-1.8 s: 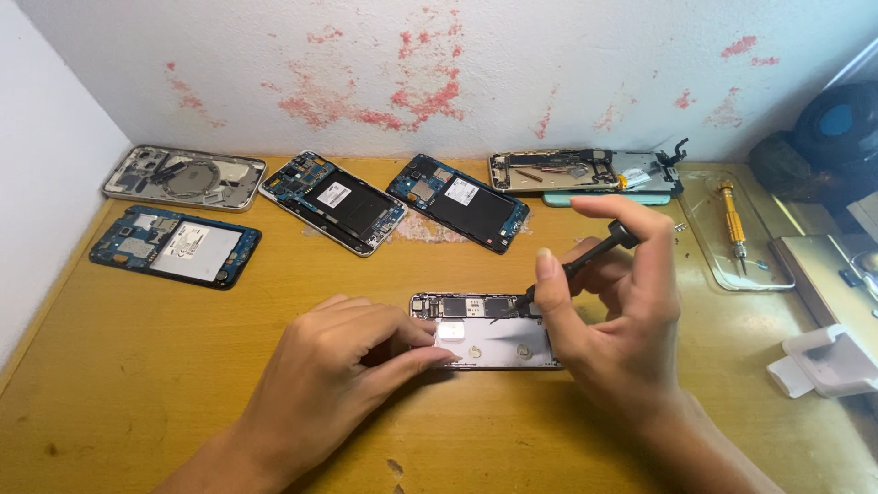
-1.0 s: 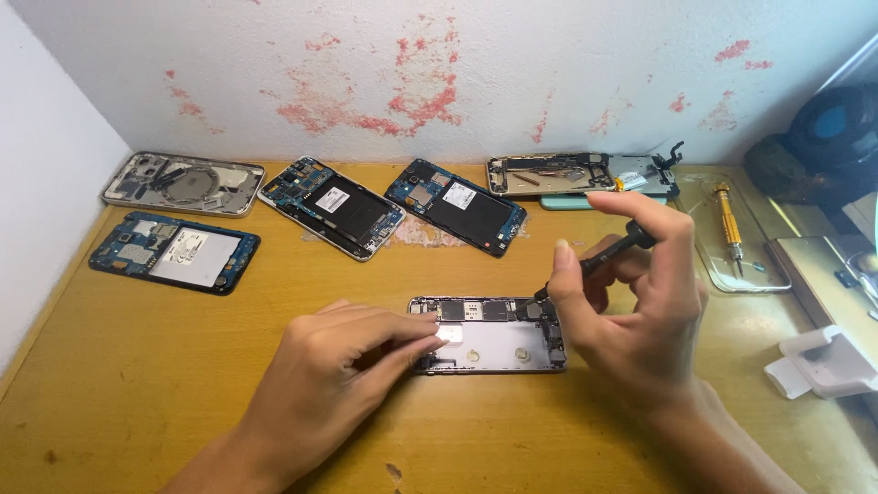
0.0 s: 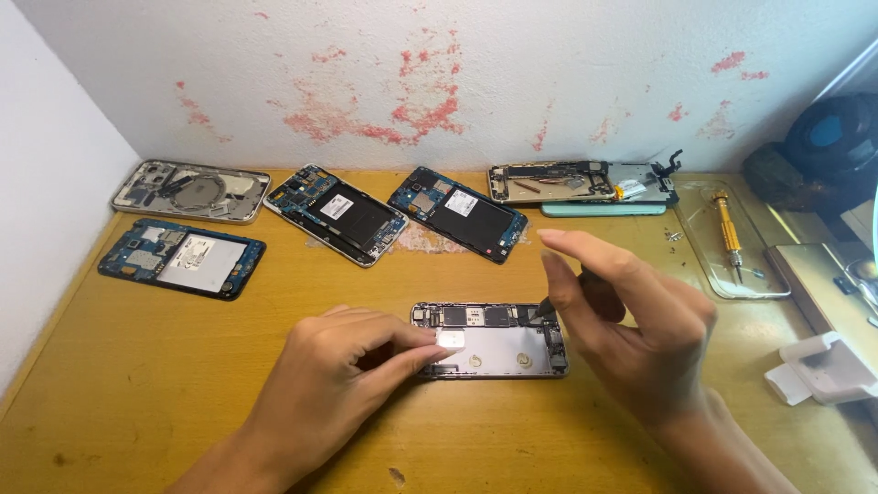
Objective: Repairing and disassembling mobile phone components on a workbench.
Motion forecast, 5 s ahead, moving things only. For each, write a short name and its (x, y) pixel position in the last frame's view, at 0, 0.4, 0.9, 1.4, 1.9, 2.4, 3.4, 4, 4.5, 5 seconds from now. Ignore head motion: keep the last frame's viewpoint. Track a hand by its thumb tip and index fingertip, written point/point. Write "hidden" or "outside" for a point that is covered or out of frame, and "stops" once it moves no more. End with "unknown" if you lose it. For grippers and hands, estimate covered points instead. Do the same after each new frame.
black precision screwdriver: (573, 287) (554, 301) (564, 288) (571, 285) (568, 284) (594, 273) stops
right hand: (551, 258)/(558, 231) (567, 276)/(542, 227) (571, 253)/(558, 209) (582, 253)/(567, 206) (574, 250)/(569, 206) (565, 265)/(610, 205) (560, 263)/(596, 209) (567, 262)/(606, 212) stops

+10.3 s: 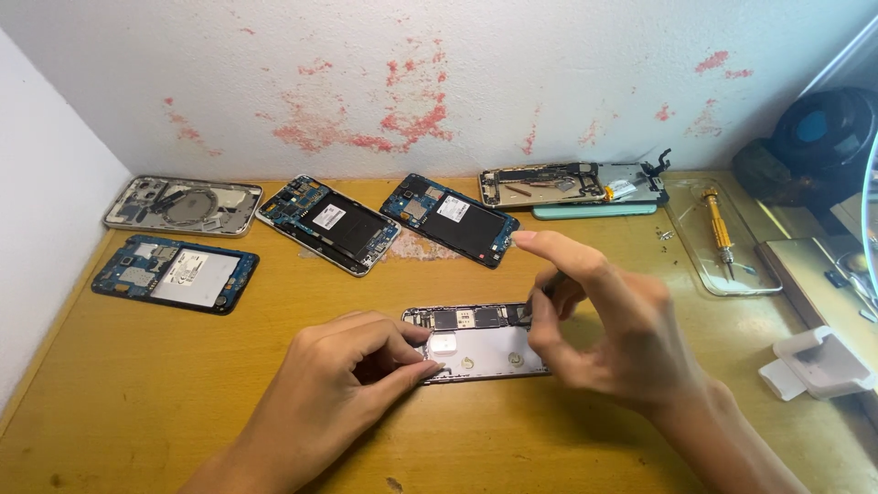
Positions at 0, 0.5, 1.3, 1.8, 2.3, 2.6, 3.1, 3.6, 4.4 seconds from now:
right hand: (534, 303)/(528, 235) (531, 287)/(562, 212) (536, 277)/(565, 210) (537, 282)/(566, 214) (536, 282)/(563, 215) (520, 296)/(536, 219) (527, 291)/(567, 188) (522, 297)/(550, 201) (516, 311)/(553, 242)

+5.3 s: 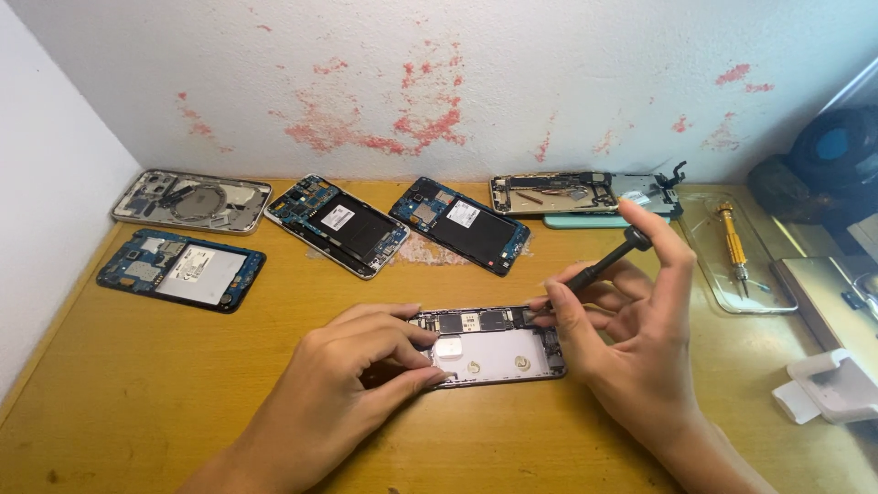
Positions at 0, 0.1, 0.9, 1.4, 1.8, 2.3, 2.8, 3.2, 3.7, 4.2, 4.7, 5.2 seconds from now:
black precision screwdriver: (587, 276) (579, 276) (580, 272) (580, 271) (578, 268) (579, 269) (583, 272) (579, 278) (592, 273) (580, 283) (544, 322) (544, 323)
left hand: (432, 381)/(413, 368) (432, 379)/(413, 366) (433, 381)/(417, 368) (433, 382)/(420, 367) (431, 382)/(416, 369) (432, 381)/(419, 368) (430, 382)/(423, 366) (439, 390)/(422, 373) (439, 388)/(417, 374) (434, 387)/(415, 373) (464, 429)/(441, 399) (453, 407)/(447, 388)
right hand: (557, 295)/(627, 209) (550, 297)/(617, 208) (555, 288)/(616, 204) (555, 288)/(613, 203) (552, 285)/(610, 201) (554, 283)/(612, 202) (556, 285)/(611, 204) (554, 295)/(604, 208) (564, 284)/(627, 206) (555, 298)/(597, 213) (524, 342)/(582, 244) (518, 340)/(583, 244)

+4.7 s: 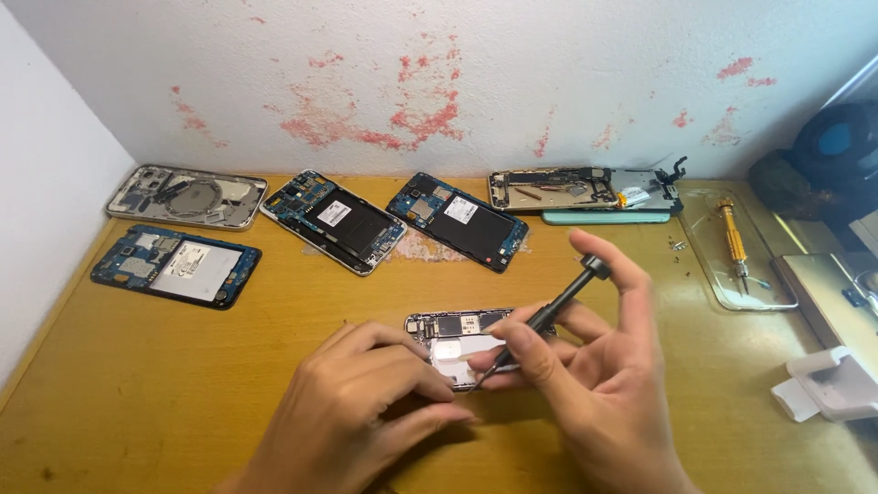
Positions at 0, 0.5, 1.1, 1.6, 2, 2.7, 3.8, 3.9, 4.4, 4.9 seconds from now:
black precision screwdriver: (542, 318) (541, 319) (600, 279) (575, 292) (579, 288) (592, 287) (589, 301) (572, 313) (560, 318) (794, 209)
left hand: (461, 426)/(438, 396) (449, 403)/(444, 385) (415, 355)/(425, 329) (418, 350)/(425, 333) (406, 337)/(416, 313) (412, 342)/(426, 326) (452, 375)/(470, 390) (457, 382)/(474, 401) (477, 398)/(486, 413) (582, 280)/(582, 272)
right hand: (521, 338)/(580, 239) (515, 336)/(581, 238) (562, 283)/(622, 211) (537, 294)/(590, 232) (550, 294)/(583, 230) (565, 294)/(602, 217) (578, 296)/(630, 219) (557, 312)/(604, 231) (546, 323)/(578, 242) (779, 186)/(859, 144)

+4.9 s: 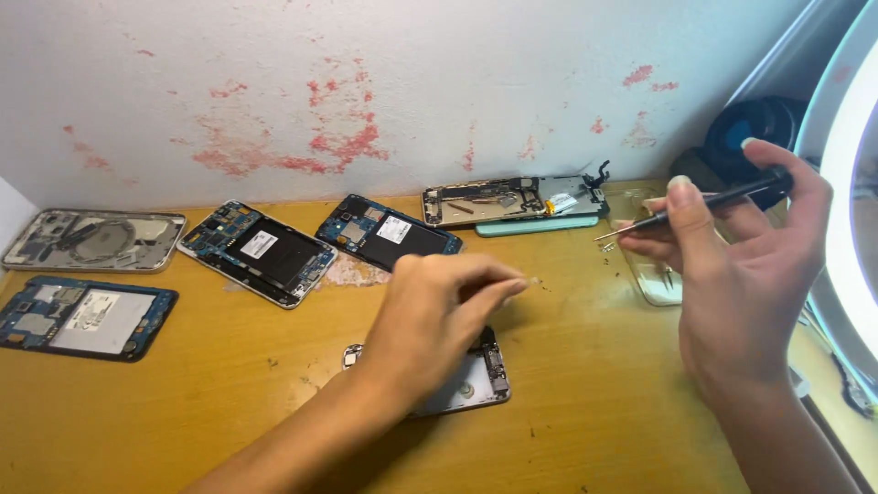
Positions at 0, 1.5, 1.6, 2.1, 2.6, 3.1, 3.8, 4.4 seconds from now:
black precision screwdriver: (700, 206) (710, 200) (707, 200) (703, 203) (701, 206) (646, 216) (611, 217) (611, 237)
left hand: (515, 287)/(517, 279) (570, 243)/(555, 243) (565, 244)/(555, 240) (569, 234)/(557, 228) (560, 236)/(556, 229) (552, 236)/(545, 229) (539, 231)/(536, 228) (550, 243)/(539, 237)
right hand: (683, 185)/(749, 142) (699, 180)/(764, 139) (697, 181)/(762, 138) (692, 187)/(752, 142) (689, 189)/(748, 146) (645, 165)/(637, 157) (597, 180)/(590, 177) (622, 173)/(616, 158)

